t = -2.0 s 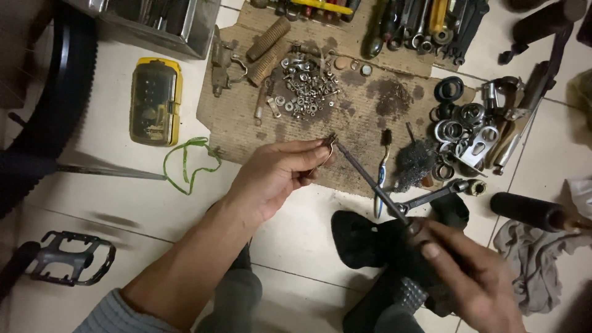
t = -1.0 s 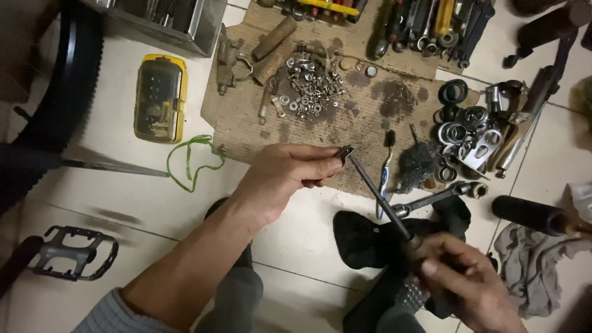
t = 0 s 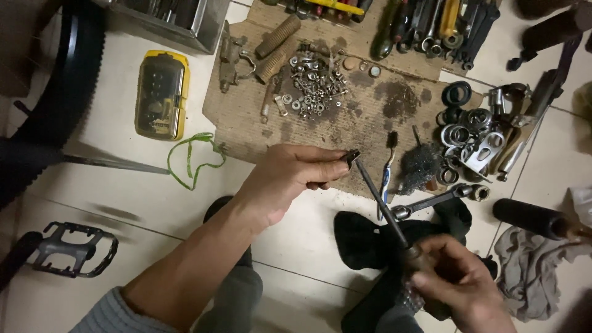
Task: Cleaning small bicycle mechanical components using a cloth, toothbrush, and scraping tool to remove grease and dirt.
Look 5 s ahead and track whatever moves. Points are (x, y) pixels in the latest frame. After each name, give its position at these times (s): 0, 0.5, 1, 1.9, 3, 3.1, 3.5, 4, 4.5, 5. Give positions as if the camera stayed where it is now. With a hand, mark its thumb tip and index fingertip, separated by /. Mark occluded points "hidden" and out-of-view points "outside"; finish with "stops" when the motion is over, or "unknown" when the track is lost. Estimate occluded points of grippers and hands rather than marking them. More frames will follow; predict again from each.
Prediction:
wooden-handled screwdriver: (400, 234) (400, 235) (402, 233) (404, 241) (396, 240) (400, 243) (396, 245) (400, 244) (404, 231) (412, 238)
small metal clamp: (348, 161) (349, 160) (349, 161) (352, 167) (356, 176) (358, 177) (358, 181) (360, 181) (361, 187) (362, 190)
left hand: (339, 170)/(346, 157) (340, 171)/(344, 156) (341, 170)/(347, 156) (341, 175)/(349, 163) (348, 185)/(355, 173) (349, 185)/(356, 176) (349, 188)/(356, 178) (353, 190)/(359, 177) (353, 196)/(361, 188) (356, 200)/(364, 187)
right hand: (414, 282)/(412, 258) (423, 269)/(399, 260) (408, 287)/(412, 251) (428, 264)/(399, 257) (397, 244)/(379, 238) (386, 248)/(392, 246) (393, 237)/(374, 238) (388, 232)/(383, 217) (393, 222)/(379, 212) (384, 226)/(387, 225)

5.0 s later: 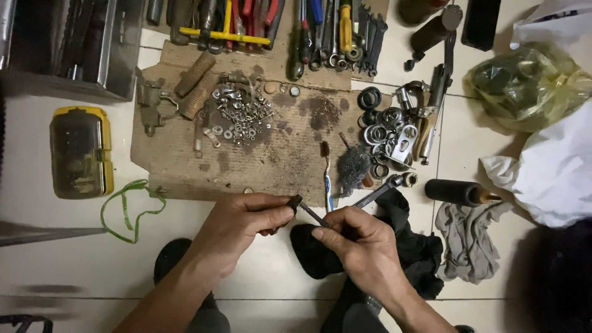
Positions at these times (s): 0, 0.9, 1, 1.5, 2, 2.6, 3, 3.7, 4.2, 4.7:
wooden-handled screwdriver: (342, 239) (336, 245) (335, 247) (324, 250) (324, 259) (305, 253) (279, 279) (294, 291) stops
small metal clamp: (291, 205) (291, 209) (292, 211) (292, 209) (284, 203) (277, 205) (274, 204) (270, 198) (293, 222) (297, 227)
small black cloth: (314, 252) (314, 252) (314, 252) (314, 252) (314, 252) (314, 252) (314, 252) (313, 249) (306, 229) (315, 236)
left hand: (286, 216)/(294, 202) (285, 218)/(293, 207) (286, 218)/(293, 208) (287, 218)/(293, 206) (281, 209)/(288, 204) (276, 209)/(279, 199) (275, 207)/(276, 198) (275, 210)/(269, 195) (297, 235)/(302, 210) (304, 235)/(304, 211)
right hand: (318, 234)/(321, 232) (327, 230)/(316, 236) (324, 233)/(318, 238) (324, 229)/(313, 228) (329, 221)/(316, 225) (316, 219)/(309, 222) (287, 254)/(286, 255) (326, 255)/(323, 245) (309, 236)/(309, 216) (321, 235)/(318, 217)

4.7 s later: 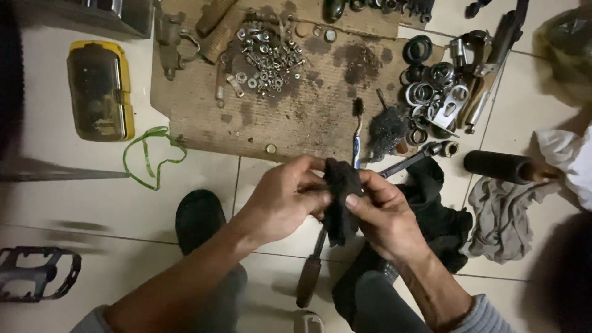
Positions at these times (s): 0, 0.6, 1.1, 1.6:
small metal clamp: (321, 189) (326, 196) (329, 200) (331, 204)
left hand: (328, 199)/(329, 172) (339, 206)/(335, 183) (330, 207)/(332, 201) (319, 213)/(342, 202)
right hand: (346, 199)/(344, 180) (352, 189)/(348, 187) (343, 195)/(344, 187) (345, 209)/(339, 195)

